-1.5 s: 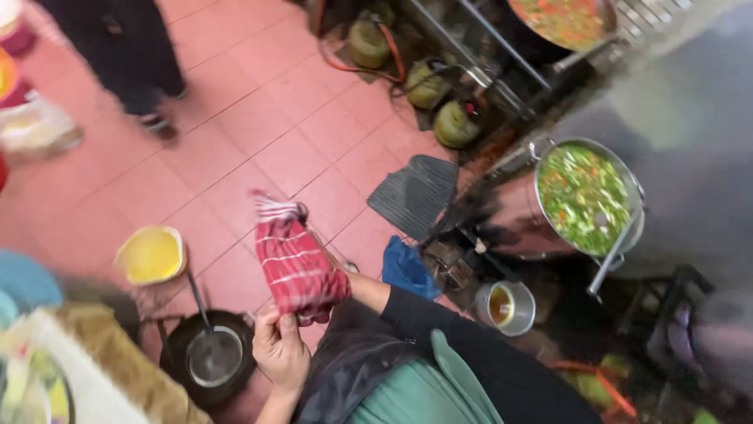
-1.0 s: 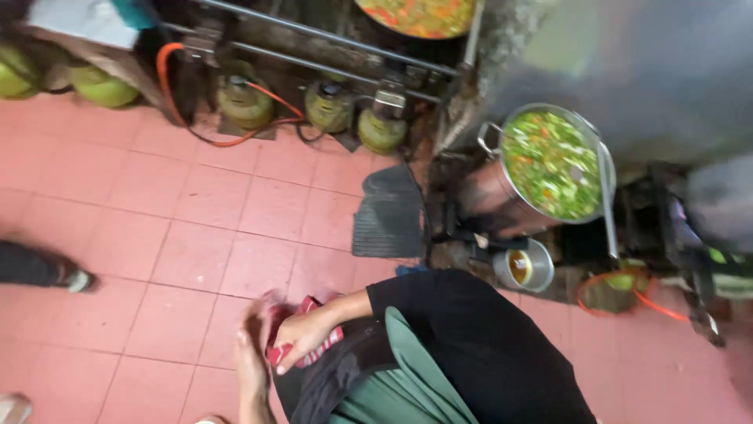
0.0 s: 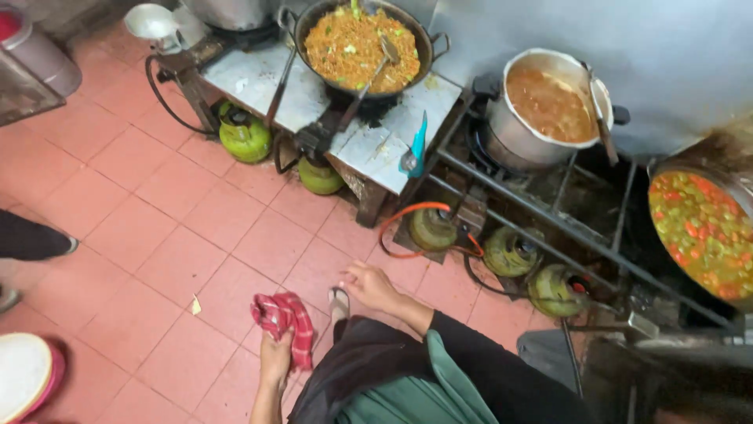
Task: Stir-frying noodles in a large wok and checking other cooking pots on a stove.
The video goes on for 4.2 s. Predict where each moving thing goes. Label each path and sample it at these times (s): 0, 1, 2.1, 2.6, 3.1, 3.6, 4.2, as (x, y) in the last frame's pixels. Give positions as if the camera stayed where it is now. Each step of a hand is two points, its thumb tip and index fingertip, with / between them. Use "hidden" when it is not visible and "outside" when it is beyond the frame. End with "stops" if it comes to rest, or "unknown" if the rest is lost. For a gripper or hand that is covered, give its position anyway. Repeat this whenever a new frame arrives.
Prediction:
red checked cloth: (286, 324) (206, 139) (240, 61) (215, 92) (272, 213) (270, 215) (232, 60)
long metal spatula with dark handle: (366, 87) (430, 129) (382, 164) (379, 166) (402, 138) (424, 110) (399, 121)
left hand: (289, 331)/(288, 323) (204, 147)/(201, 146) (238, 69)/(237, 64) (215, 102)/(190, 73) (282, 195)/(283, 201) (287, 201)/(281, 208) (228, 59)/(219, 53)
right hand: (346, 284)/(340, 274) (398, 132)/(410, 129) (359, 111)/(367, 127) (350, 116)/(354, 128) (347, 77)/(352, 63) (383, 54)/(388, 43) (373, 63)/(381, 76)

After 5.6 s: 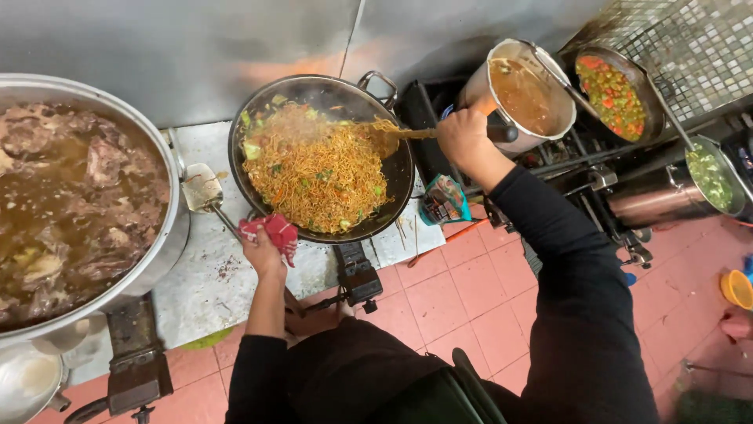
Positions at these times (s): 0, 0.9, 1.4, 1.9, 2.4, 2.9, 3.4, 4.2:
red checked cloth: (272, 234) (264, 245) (251, 273) (271, 257) (289, 248) (301, 254) (276, 241) (253, 276)
long metal spatula with dark handle: (429, 133) (400, 170) (407, 174) (427, 165) (432, 194) (387, 210) (396, 215) (401, 187)
left hand: (266, 223)/(252, 221) (250, 235)/(249, 238) (234, 270)/(234, 270) (259, 252)/(257, 251) (273, 230)/(263, 236) (285, 242)/(283, 245) (258, 228)/(260, 231) (232, 271)/(230, 269)
right hand: (453, 125)/(452, 131) (404, 169)/(411, 180) (414, 185)/(429, 183) (442, 169)/(443, 156) (463, 188)/(476, 201) (383, 208)/(394, 224) (401, 215)/(403, 229) (423, 196)/(419, 180)

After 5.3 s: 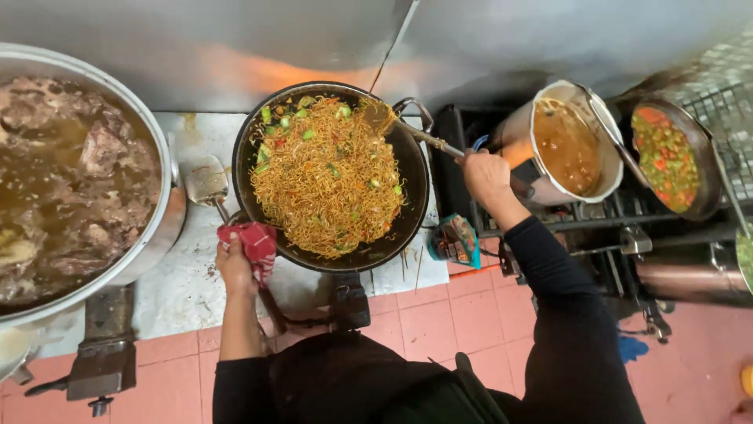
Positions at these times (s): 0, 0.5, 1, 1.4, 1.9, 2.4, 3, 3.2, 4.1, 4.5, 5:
red checked cloth: (252, 245) (249, 245) (254, 255) (249, 257) (246, 253) (250, 256) (267, 257) (271, 258) (248, 268) (270, 256) (274, 257)
long metal spatula with dark handle: (445, 147) (370, 130) (455, 120) (393, 151) (418, 171) (439, 187) (419, 200) (400, 194) (420, 185) (450, 209) (386, 209)
left hand: (236, 232)/(233, 231) (224, 231)/(228, 232) (230, 243)/(235, 243) (227, 243)/(229, 243) (223, 245)/(222, 244) (244, 250)/(237, 246) (251, 244)/(252, 243) (254, 244)/(254, 243) (237, 260)/(234, 260) (251, 242)/(248, 244) (253, 245)/(257, 245)
right hand: (459, 160)/(472, 160) (389, 128)/(381, 114) (476, 119)/(468, 109) (397, 153)/(408, 158) (430, 177)/(438, 184) (466, 204)/(468, 190) (422, 203)/(436, 213) (398, 193)/(404, 206) (442, 197)/(450, 190) (463, 204)/(482, 209) (390, 210)/(393, 222)

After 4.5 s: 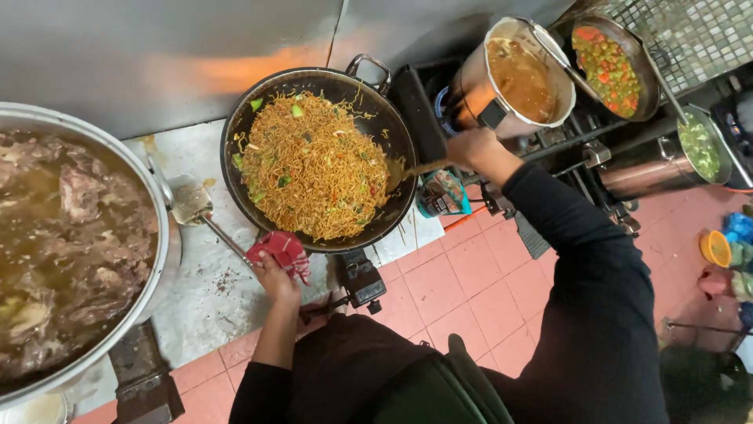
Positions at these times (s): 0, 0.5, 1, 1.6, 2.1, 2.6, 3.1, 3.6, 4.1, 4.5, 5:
red checked cloth: (281, 254) (285, 255) (280, 249) (282, 247) (276, 254) (281, 250) (267, 272) (252, 291) (225, 319) (244, 321) (243, 327)
long metal spatula with dark handle: (438, 165) (376, 182) (417, 180) (422, 162) (415, 188) (370, 199) (398, 216) (406, 206) (390, 194) (400, 194) (413, 186)
left hand: (260, 245)/(256, 249) (261, 249)/(264, 248) (260, 238)/(260, 239) (261, 238)/(263, 240) (258, 242)/(252, 247) (264, 240)/(269, 242) (250, 262)/(244, 268) (231, 285)/(234, 285) (204, 320)/(208, 316) (220, 317)/(221, 315) (219, 326)/(228, 319)
right hand: (449, 157)/(467, 156) (380, 182)/(385, 193) (428, 192)/(436, 193) (443, 179)/(451, 160) (431, 185)/(454, 190) (373, 199)/(377, 212) (411, 228)/(411, 236) (426, 221)/(429, 228) (403, 205)/(412, 193) (424, 213)/(428, 201) (429, 216)/(438, 212)

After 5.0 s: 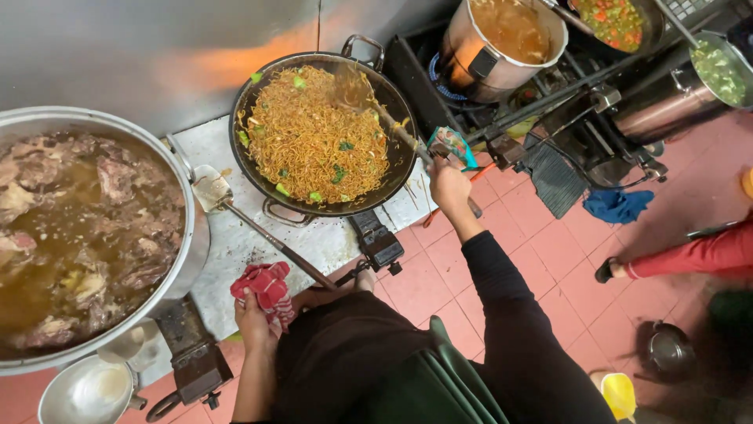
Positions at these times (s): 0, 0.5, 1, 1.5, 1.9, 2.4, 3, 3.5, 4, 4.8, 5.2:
red checked cloth: (266, 291) (276, 287) (288, 287) (284, 246) (284, 219) (279, 218) (264, 226) (260, 223) (263, 230) (255, 236) (254, 234)
long metal spatula with dark handle: (412, 141) (396, 110) (368, 152) (442, 112) (392, 73) (319, 56) (384, 33) (300, 62) (392, 19) (322, 52) (411, 44)
left hand: (244, 290)/(252, 285) (255, 286)/(263, 285) (267, 286)/(274, 281) (269, 241)/(262, 244) (273, 217)/(263, 224) (270, 217)/(265, 217) (251, 226)/(248, 228) (244, 224)/(242, 224) (245, 228)/(240, 231) (236, 233)/(232, 236) (238, 230)/(234, 232)
right hand: (431, 168)/(439, 164) (397, 168)/(398, 184) (385, 203)/(387, 212) (475, 140)/(470, 123) (423, 87)/(419, 74) (348, 42)/(341, 37) (411, 19)/(402, 8) (321, 41)/(313, 34) outside (337, 42)/(341, 27) (431, 28)/(432, 16)

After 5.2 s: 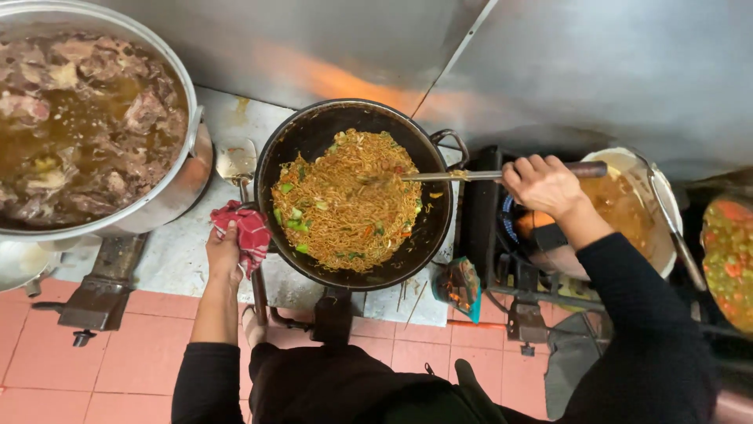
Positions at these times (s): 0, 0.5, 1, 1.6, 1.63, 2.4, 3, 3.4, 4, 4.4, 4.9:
red checked cloth: (242, 233) (263, 230) (271, 236) (250, 247) (249, 252) (248, 256) (282, 247) (289, 254) (248, 246) (235, 263) (247, 248)
long metal spatula with dark handle: (476, 175) (473, 194) (431, 205) (422, 221) (422, 221) (420, 241) (453, 206) (412, 255) (395, 269) (397, 258) (435, 260)
left hand: (230, 222)/(229, 220) (256, 221)/(254, 219) (258, 220)/(262, 224) (234, 235)/(233, 235) (232, 239)/(232, 238) (234, 246)/(238, 244) (271, 232)/(273, 229) (277, 237)/(281, 242) (234, 233)/(238, 233) (222, 249)/(227, 250) (238, 239)/(239, 236)
right hand: (505, 175)/(513, 165) (505, 215)/(509, 217) (438, 214)/(446, 221) (429, 235)/(438, 244) (431, 237)/(440, 246) (435, 258)/(444, 253) (472, 206)/(478, 209) (412, 262)/(418, 273) (399, 286)/(397, 296) (404, 286)/(419, 283) (445, 284)/(459, 284)

